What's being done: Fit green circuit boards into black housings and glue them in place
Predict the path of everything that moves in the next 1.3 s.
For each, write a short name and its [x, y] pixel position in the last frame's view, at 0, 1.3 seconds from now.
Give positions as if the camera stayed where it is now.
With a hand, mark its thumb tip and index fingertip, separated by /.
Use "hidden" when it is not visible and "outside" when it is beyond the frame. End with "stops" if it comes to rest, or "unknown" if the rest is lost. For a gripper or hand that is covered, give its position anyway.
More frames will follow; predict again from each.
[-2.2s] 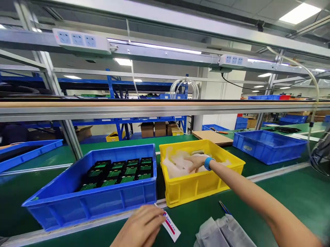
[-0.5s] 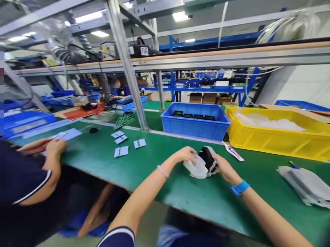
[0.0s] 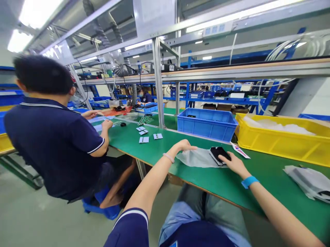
black plastic housing: [220, 154] [214, 147]
right hand: [222, 154]/[224, 152] [216, 143]/[212, 144]

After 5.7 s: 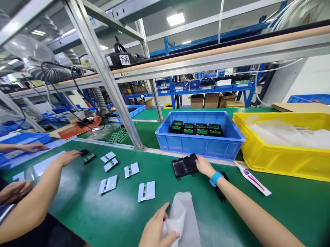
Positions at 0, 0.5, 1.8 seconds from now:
black plastic housing: hidden [191, 209] [202, 166]
white foam wrap: [181, 220] [171, 216] [183, 206]
left hand: [173, 233]/[169, 205] [172, 204]/[172, 199] [184, 186]/[182, 183]
right hand: [190, 160]/[192, 155] [194, 220]/[191, 188] [208, 167]/[206, 160]

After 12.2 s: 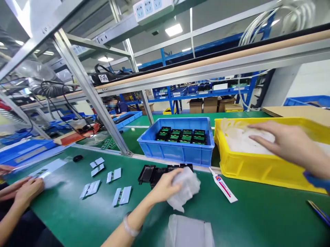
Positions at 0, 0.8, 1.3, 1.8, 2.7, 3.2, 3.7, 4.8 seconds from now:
black plastic housing: [146, 174] [146, 174] [146, 174] [146, 174] [146, 174] [146, 174] [140, 171] [132, 170]
black plastic housing: [158, 176] [158, 176] [158, 176] [158, 176] [158, 176] [158, 176] [152, 175] [142, 172]
black plastic housing: hidden [154, 196] [160, 198] [166, 204] [184, 194] [203, 177] [191, 176] [181, 177]
black plastic housing: hidden hidden hidden hidden [167, 215] [159, 210] [159, 203] [202, 176]
white foam wrap: hidden [158, 195] [134, 202] [141, 215] [143, 215] [153, 212] [153, 210] [157, 204]
left hand: [185, 186]/[186, 172] [143, 183]/[148, 180] [117, 190]/[105, 191] [114, 206]/[115, 217] [151, 212]/[160, 208] [142, 201]/[145, 207] [155, 182]/[151, 170] outside
right hand: [248, 135]/[249, 129] [164, 189]/[159, 187] [160, 195]/[156, 200] [166, 202]/[167, 203] [174, 189]/[175, 192] [211, 174]/[212, 177] [192, 174]/[196, 171] [196, 176]/[199, 174]

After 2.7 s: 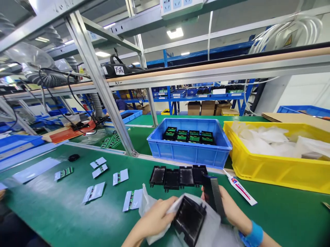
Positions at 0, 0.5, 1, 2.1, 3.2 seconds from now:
black plastic housing: [158, 176] [158, 176] [153, 171] [149, 170] [149, 170]
black plastic housing: [172, 179] [172, 179] [167, 175] [162, 172] [162, 172]
black plastic housing: [213, 196] [222, 177] [207, 177] [204, 178] [204, 178]
black plastic housing: [189, 219] [177, 213] [176, 206] [218, 177] [220, 181]
white foam wrap: [162, 220] [171, 215] [170, 213] [181, 206] hidden
white foam wrap: [229, 238] [229, 238] [229, 238] [229, 238] [217, 236]
left hand: [176, 215]/[184, 211] [161, 204]/[165, 211] [169, 183]/[163, 171] outside unknown
right hand: [201, 191]/[199, 194] [229, 175]/[230, 178] [208, 175]/[211, 172] [212, 177]/[214, 174] [226, 215]/[215, 217]

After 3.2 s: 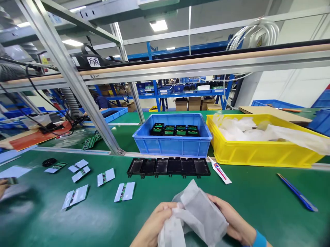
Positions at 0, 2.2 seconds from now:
white foam wrap: [199, 214] [89, 206]

